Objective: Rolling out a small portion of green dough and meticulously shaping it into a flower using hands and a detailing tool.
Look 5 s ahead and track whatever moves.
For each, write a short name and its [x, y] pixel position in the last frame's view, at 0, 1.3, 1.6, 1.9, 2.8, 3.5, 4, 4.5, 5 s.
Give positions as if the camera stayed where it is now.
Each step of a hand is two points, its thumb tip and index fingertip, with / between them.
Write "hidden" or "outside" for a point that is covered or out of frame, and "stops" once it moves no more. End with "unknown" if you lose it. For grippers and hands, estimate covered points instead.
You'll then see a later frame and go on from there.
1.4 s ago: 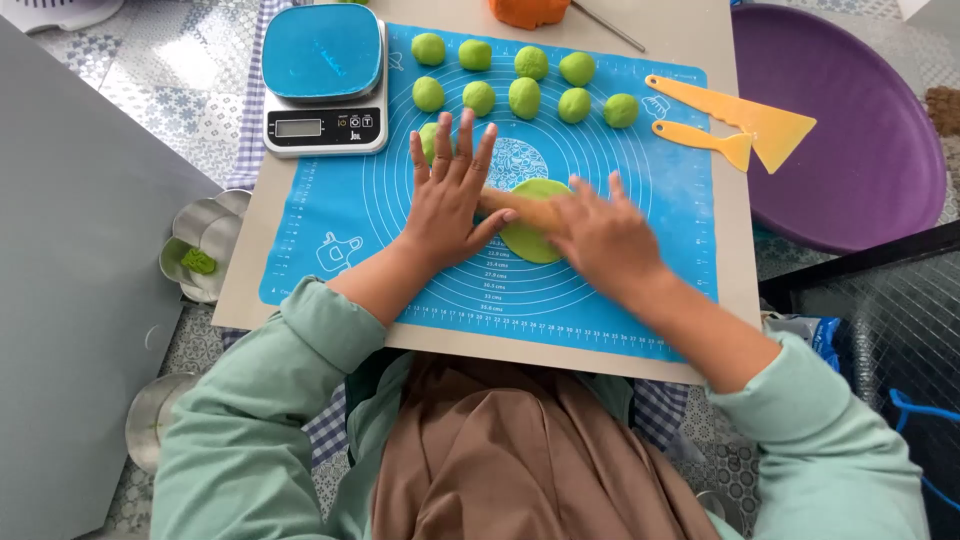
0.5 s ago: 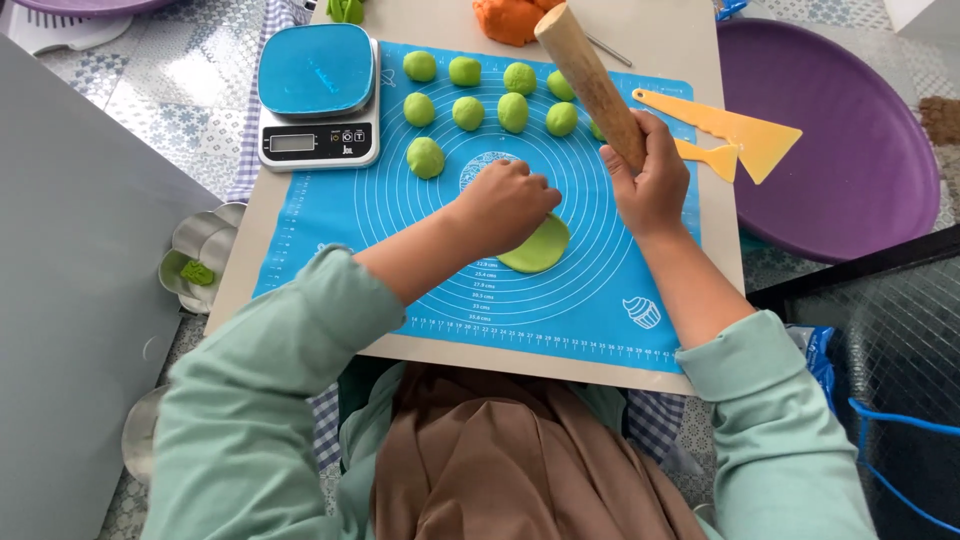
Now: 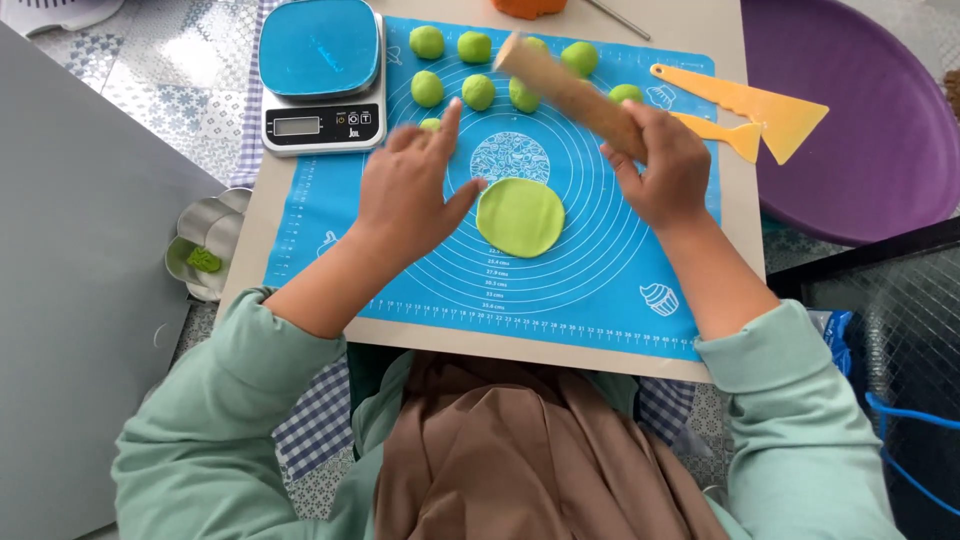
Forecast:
wooden rolling pin: [585, 104] [537, 194] [520, 232] [534, 204] [545, 169] [723, 94] [722, 98] [657, 93] [546, 193]
flat green dough disc: [521, 218] [521, 218] [521, 218] [521, 218] [521, 218] [528, 221] [545, 210] [519, 211] [519, 211]
left hand: [485, 180]/[455, 102] [533, 158]/[492, 83] [512, 247]/[467, 157] [525, 183]/[478, 102] [482, 99]/[482, 66] [547, 194]/[556, 157] [544, 174]/[563, 167] [485, 97]/[464, 53] [540, 150]/[541, 102]
right hand: [603, 140]/[627, 104] [565, 168]/[581, 126] [546, 265]/[562, 201] [557, 187]/[573, 137] [550, 191]/[555, 152] [703, 90]/[712, 75] [711, 87]/[713, 78] [621, 118]/[661, 68] [558, 186]/[570, 137]

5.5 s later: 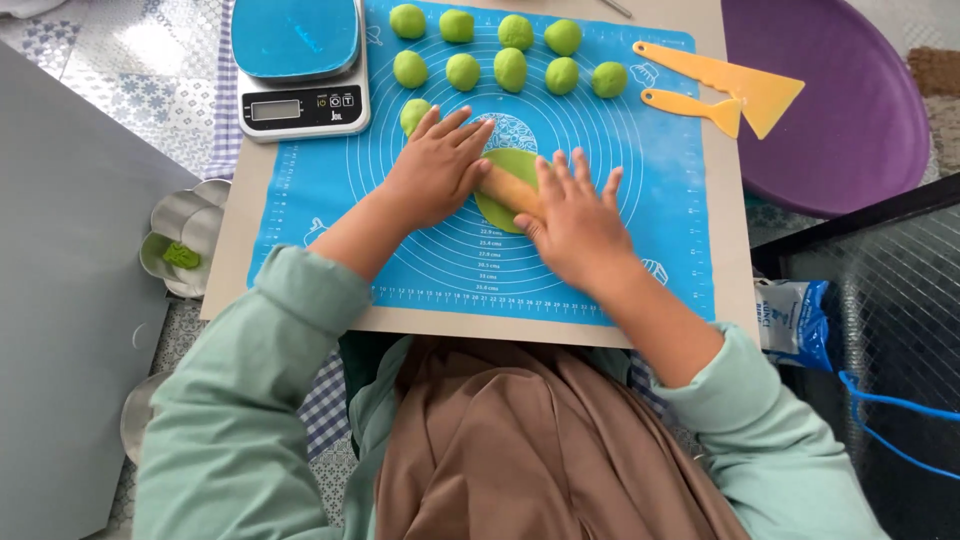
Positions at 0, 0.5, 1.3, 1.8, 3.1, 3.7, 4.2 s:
wooden rolling pin: [511, 192] [503, 195] [531, 158] [589, 98] [544, 162] [517, 195] [555, 171]
left hand: [492, 162]/[495, 125] [491, 197]/[480, 128] [499, 98]/[516, 80] [547, 176]/[560, 158] [532, 114]/[522, 55] [495, 188]/[485, 133] [439, 130]/[449, 94]
right hand: [513, 216]/[540, 164] [503, 231]/[529, 159] [546, 184]/[563, 158] [599, 132]/[616, 93] [555, 186]/[560, 148] [521, 211]/[543, 156] [573, 182]/[566, 162]

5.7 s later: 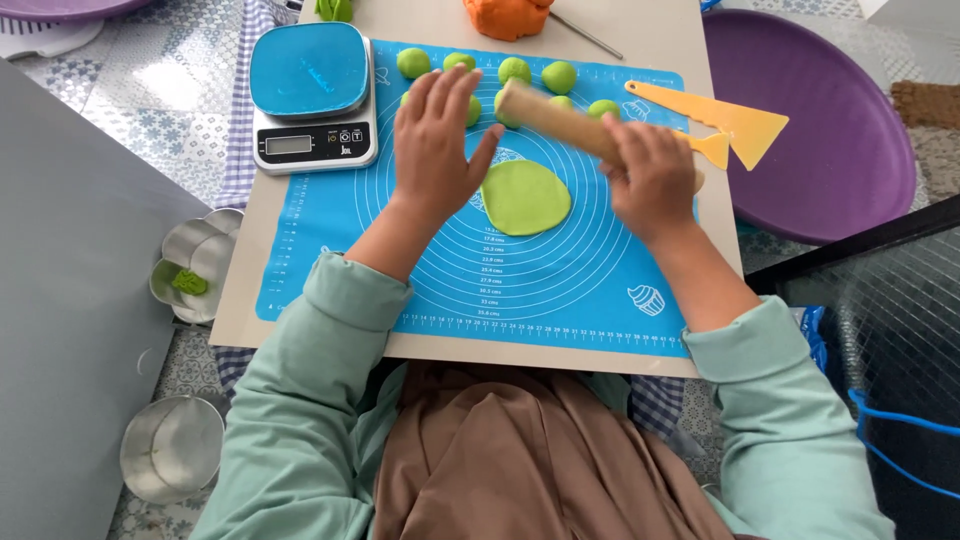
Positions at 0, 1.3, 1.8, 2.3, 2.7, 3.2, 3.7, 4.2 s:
wooden rolling pin: [597, 138] [589, 193] [567, 200] [630, 195] [564, 206] [529, 205] [538, 178] [533, 233]
left hand: [500, 123]/[480, 75] [527, 208]/[528, 183] [522, 216]/[525, 190] [555, 267]/[561, 200] [521, 253]/[518, 191] [528, 255]/[521, 185] [530, 158]/[516, 107] [512, 275]/[513, 207]

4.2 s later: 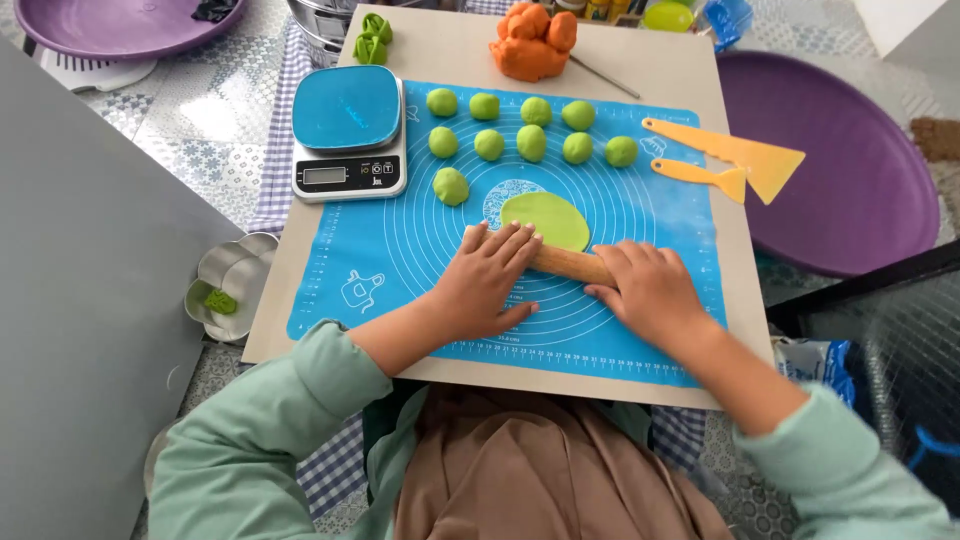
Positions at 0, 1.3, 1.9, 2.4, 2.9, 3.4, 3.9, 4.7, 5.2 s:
wooden rolling pin: [573, 266] [613, 30] [633, 44] [599, 43] stops
flat green dough disc: [546, 224] [546, 224] [546, 224] [546, 224] [546, 224] [530, 222] [534, 207] [515, 202] [520, 218]
left hand: [538, 302]/[540, 237] [548, 230]/[547, 177] [520, 219]/[526, 166] [661, 241]/[704, 183] [639, 238]/[684, 193] [501, 175]/[510, 140] [522, 210]/[541, 177] [468, 141]/[529, 159] [500, 170]/[542, 190]
right hand: [587, 290]/[597, 248] [622, 181]/[636, 150] [667, 159]/[686, 135] [763, 237]/[778, 224] [704, 229]/[714, 208] [531, 182]/[541, 182] [552, 144]/[551, 155] [540, 154]/[536, 152] [534, 156]/[532, 138]

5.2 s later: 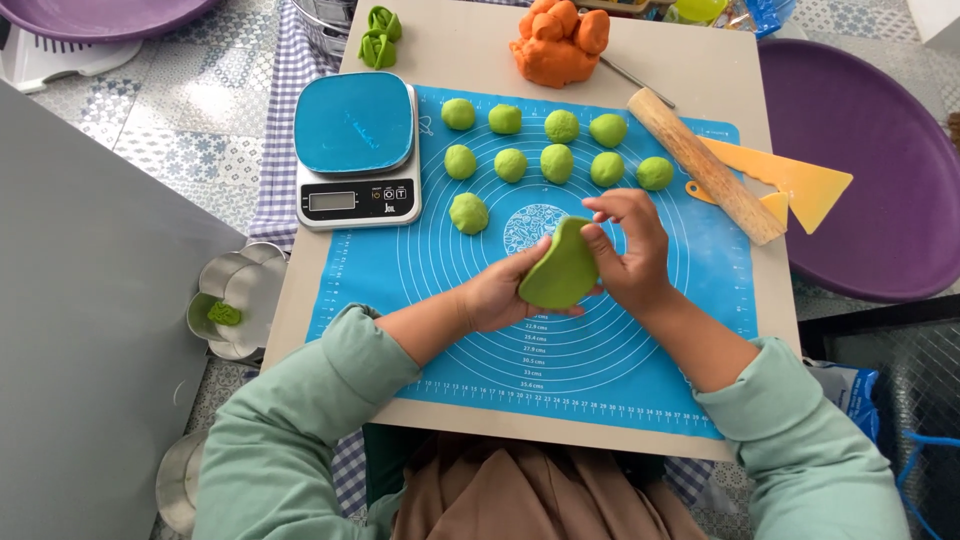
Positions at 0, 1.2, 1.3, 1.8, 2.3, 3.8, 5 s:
flat green dough disc: [561, 268] [505, 221] [502, 218] [491, 211] [491, 211] [502, 223] [583, 267]
left hand: [551, 237]/[594, 257] [451, 179]/[522, 188] [450, 180]/[523, 188] [439, 173]/[516, 183] [443, 177]/[517, 187] [453, 188]/[528, 201] [563, 242]/[597, 247]
right hand: [591, 226]/[587, 202] [452, 229]/[472, 201] [464, 232]/[484, 206] [520, 277]/[536, 258] [526, 285]/[540, 270] [523, 216]/[525, 205] [567, 226]/[564, 204]

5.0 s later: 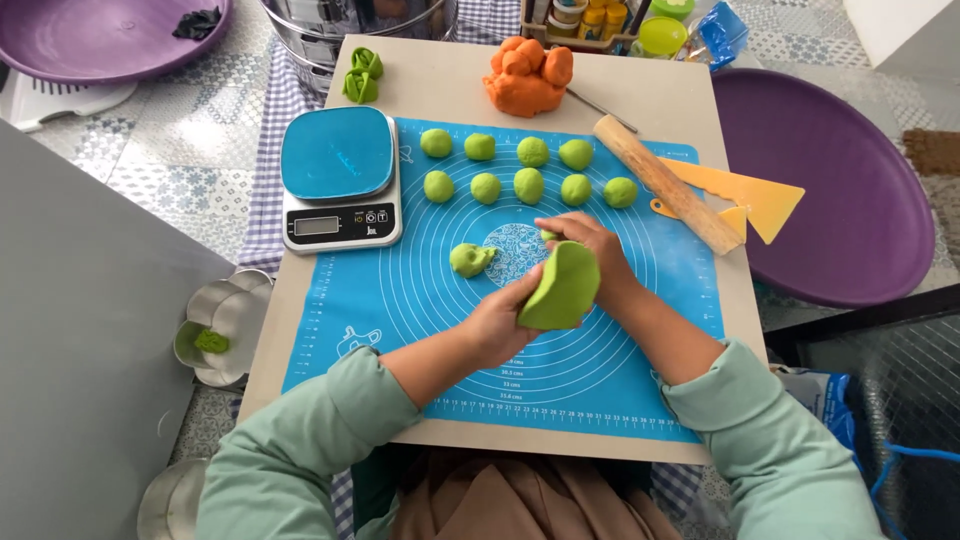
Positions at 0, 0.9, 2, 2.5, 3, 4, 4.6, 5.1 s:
flat green dough disc: [562, 287] [538, 280] [542, 289] [541, 290] [542, 289] [543, 290] [544, 287] [552, 303]
left hand: [539, 262]/[571, 266] [502, 245]/[546, 261] [505, 251]/[551, 268] [505, 250]/[551, 268] [504, 249]/[552, 267] [503, 248]/[555, 268] [510, 256]/[550, 269] [540, 294]/[561, 280]
right hand: [544, 247]/[540, 227] [552, 245]/[543, 232] [538, 247]/[541, 247] [545, 239]/[545, 232] [552, 250]/[555, 251] [565, 260]/[571, 262] [554, 253]/[549, 250] [552, 243]/[556, 243]

